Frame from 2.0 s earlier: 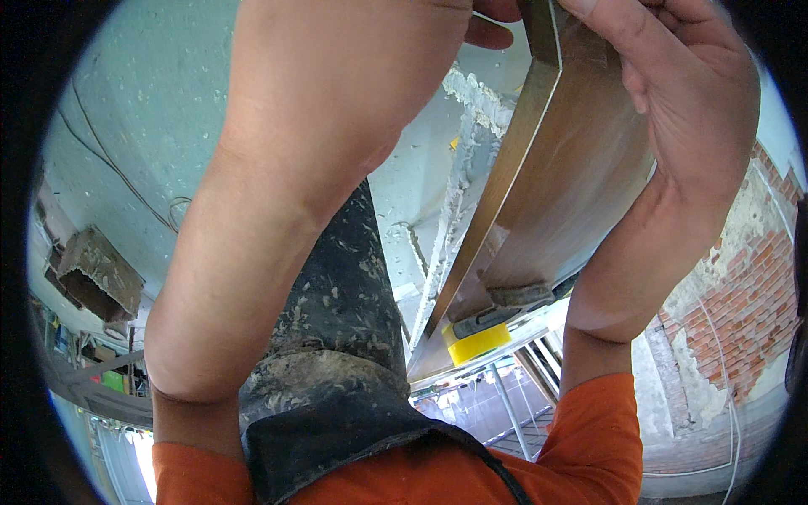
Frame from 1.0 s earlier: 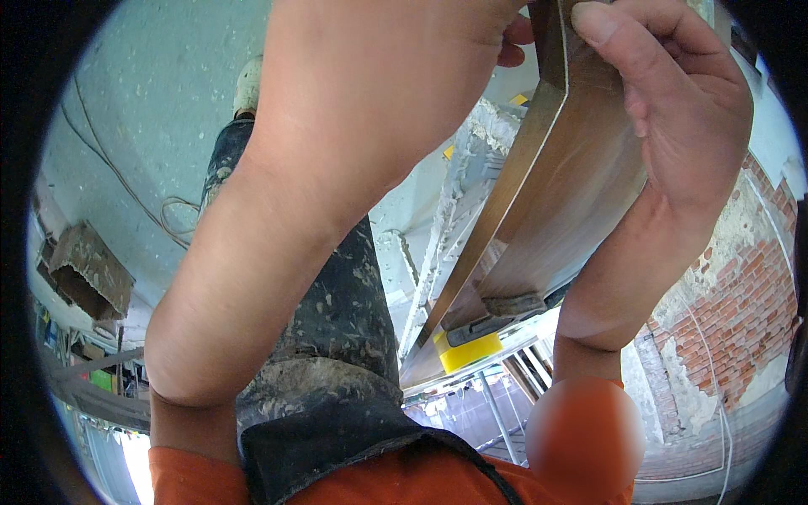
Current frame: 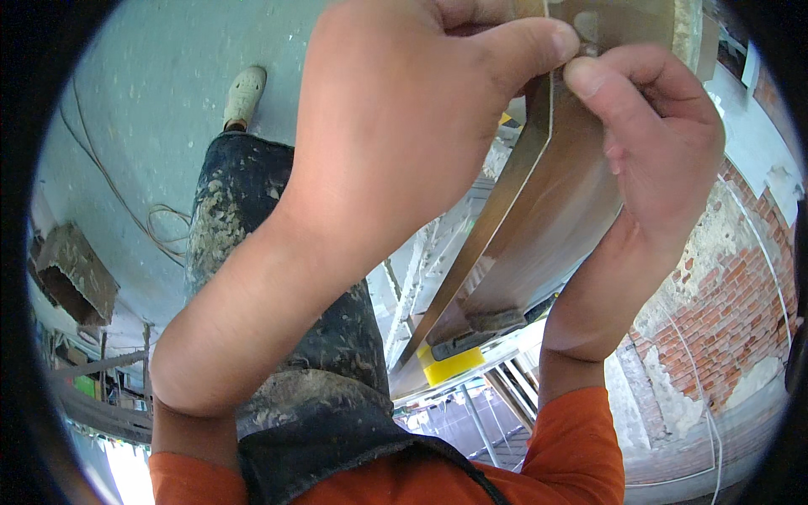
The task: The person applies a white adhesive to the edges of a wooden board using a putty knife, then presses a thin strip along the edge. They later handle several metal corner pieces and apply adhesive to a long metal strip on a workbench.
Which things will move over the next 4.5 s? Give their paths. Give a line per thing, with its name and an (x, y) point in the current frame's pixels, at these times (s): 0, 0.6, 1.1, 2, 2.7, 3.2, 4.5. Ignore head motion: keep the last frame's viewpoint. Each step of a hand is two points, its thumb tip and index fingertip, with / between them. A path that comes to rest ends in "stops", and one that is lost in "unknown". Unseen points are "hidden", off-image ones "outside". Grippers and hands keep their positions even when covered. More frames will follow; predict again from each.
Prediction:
left hand: (556, 36)/(529, 44) (541, 57)/(523, 55) (538, 61)/(515, 56) (543, 121)/(511, 79) (547, 13)/outside (538, 186)/(483, 117) (533, 161)/(518, 132)
right hand: (576, 71)/(587, 70) (559, 90)/(572, 101) (555, 92)/(576, 107) (601, 67)/(620, 87) (613, 63)/(623, 84) (627, 62)/(636, 84) (637, 54)/(644, 71)

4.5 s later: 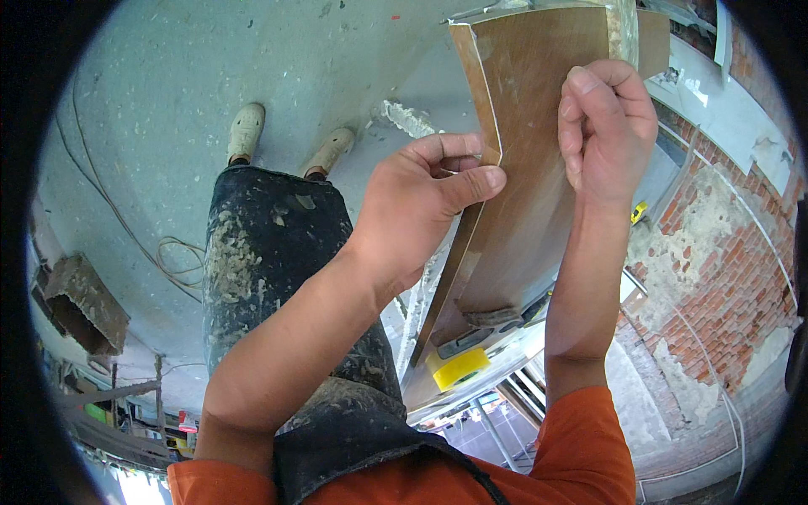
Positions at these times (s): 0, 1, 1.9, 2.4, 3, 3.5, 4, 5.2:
left hand: (499, 172)/(488, 150) (506, 187)/(492, 142) (504, 182)/(493, 149) (508, 184)/(492, 155) (503, 133)/(475, 91) (500, 112)/(482, 94) (476, 74)/(436, 47) (397, 112)/outside
right hand: (573, 70)/(582, 82) (594, 70)/(598, 85) (585, 73)/(593, 87) (583, 74)/(593, 90) (582, 88)/(592, 101) (579, 91)/(592, 103) (577, 93)/(588, 106) (558, 92)/(574, 104)

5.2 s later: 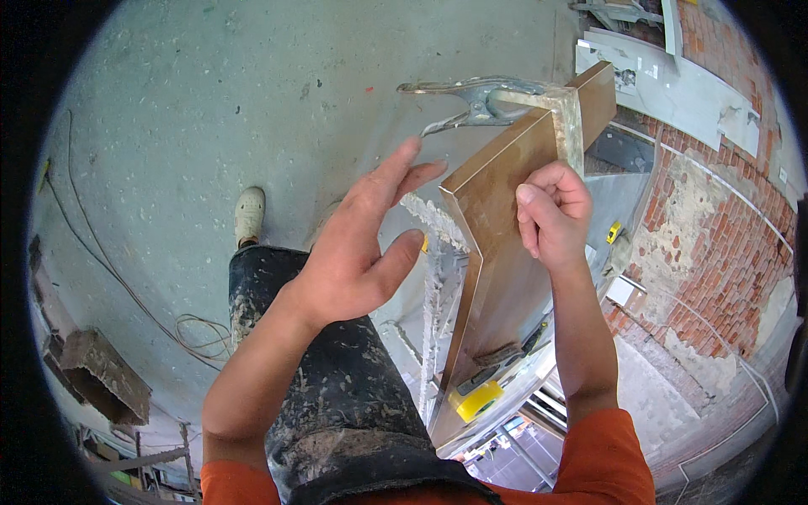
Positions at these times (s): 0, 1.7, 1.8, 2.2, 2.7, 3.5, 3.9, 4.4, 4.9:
yellow tape roll: (478, 400) (491, 407) (489, 405) (497, 415) (603, 489) hidden outside (534, 322) (525, 341)
strip of clear tape: hidden hidden hidden hidden hidden hidden hidden outside (259, 213)
left hand: (404, 238)/(405, 140) (377, 378)/(383, 325) (399, 382)/(405, 331) outside/(509, 472) (623, 471)/(636, 447) unknown
right hand: (518, 188)/(532, 194) (467, 404)/(487, 399) (465, 400)/(487, 395) (486, 411)/(495, 403) (593, 483)/(604, 464) unknown

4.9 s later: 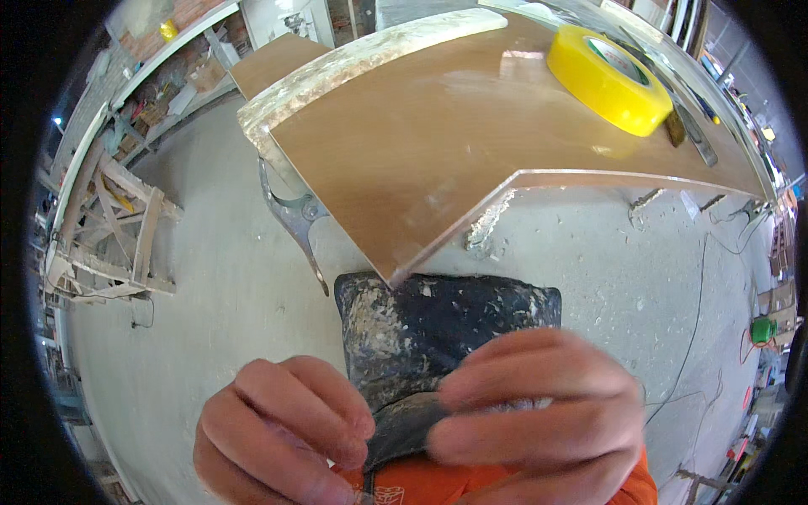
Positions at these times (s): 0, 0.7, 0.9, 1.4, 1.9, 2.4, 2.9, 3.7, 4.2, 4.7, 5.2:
strip of clear tape: (398, 486) (427, 252) (430, 247) (433, 245) (426, 236) (414, 229) (403, 243) (396, 237) (399, 241) (396, 249) (398, 261)
left hand: outside (369, 261)/(359, 236) (370, 253)/(361, 227) (379, 245)/(359, 218) (375, 233)/(325, 198) (399, 248)/(354, 215) (376, 275)/(284, 204) (376, 249)/(337, 217) (388, 254)/(351, 231) (400, 272)/(348, 233) (403, 282)/(339, 232)
right hand: (487, 492)/(487, 476) (459, 304)/(478, 289) (465, 294)/(482, 280) (463, 292)/(483, 285) (463, 286)/(477, 275) (468, 292)/(484, 289) (474, 299)/(483, 302) (496, 255)/(504, 216) (442, 269)/(441, 215) (440, 269)/(442, 216) (511, 272)/(500, 230)

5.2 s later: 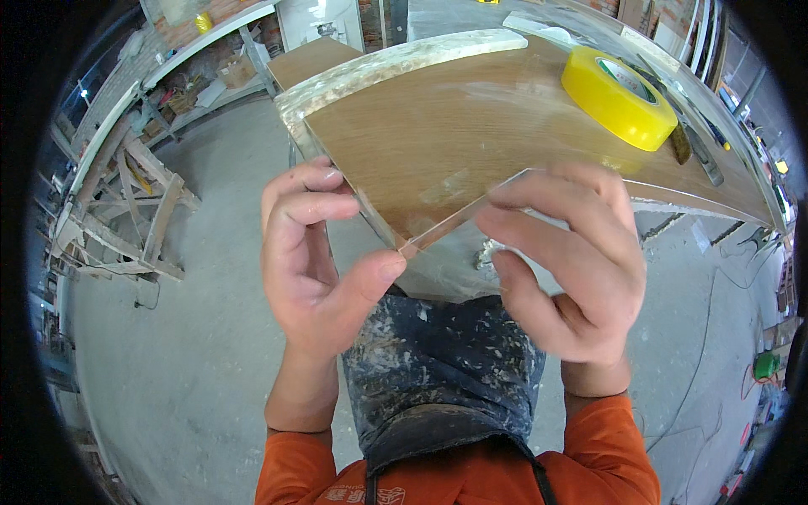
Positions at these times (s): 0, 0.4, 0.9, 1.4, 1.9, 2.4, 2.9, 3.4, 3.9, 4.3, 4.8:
strip of clear tape: (403, 246) (370, 251) hidden hidden hidden hidden hidden hidden hidden hidden hidden
left hand: (406, 265)/(351, 211) (393, 251)/(335, 197) (418, 237)/(293, 162) (422, 331)/(417, 315) (419, 276)/(441, 226) (424, 257)/(475, 191) (456, 213)/(512, 123) (462, 216)/(512, 117) (496, 171)/(522, 115) (484, 148)/(510, 119) (381, 359)/(403, 344)
right hand: (508, 261)/(498, 215) (506, 286)/(504, 249) (490, 283)/(488, 261) (492, 239)/(477, 219) (519, 177)/(486, 174) (507, 190)/(485, 185) (548, 179)/(566, 134) (544, 179)/(566, 137) (547, 179)/(570, 140) stops

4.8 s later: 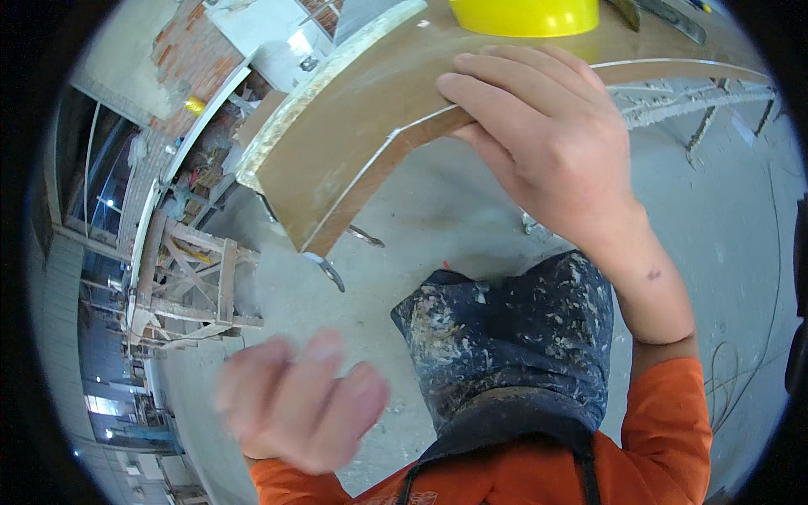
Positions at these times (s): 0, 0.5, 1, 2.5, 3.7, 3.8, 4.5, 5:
left hand: (324, 354)/(326, 338) (358, 287)/(353, 240) (362, 280)/(344, 225) (352, 275)/(292, 230) (348, 285)/(295, 217) (342, 278)/(304, 209) (329, 314)/(331, 253) (325, 68)/(335, 34)
right hand: (466, 126)/(447, 77) (481, 128)/(459, 80) (482, 125)/(460, 78) (485, 126)/(464, 79) (487, 130)/(462, 83) (487, 128)/(465, 81) (513, 147)/(499, 119) (695, 5)/(697, 12)

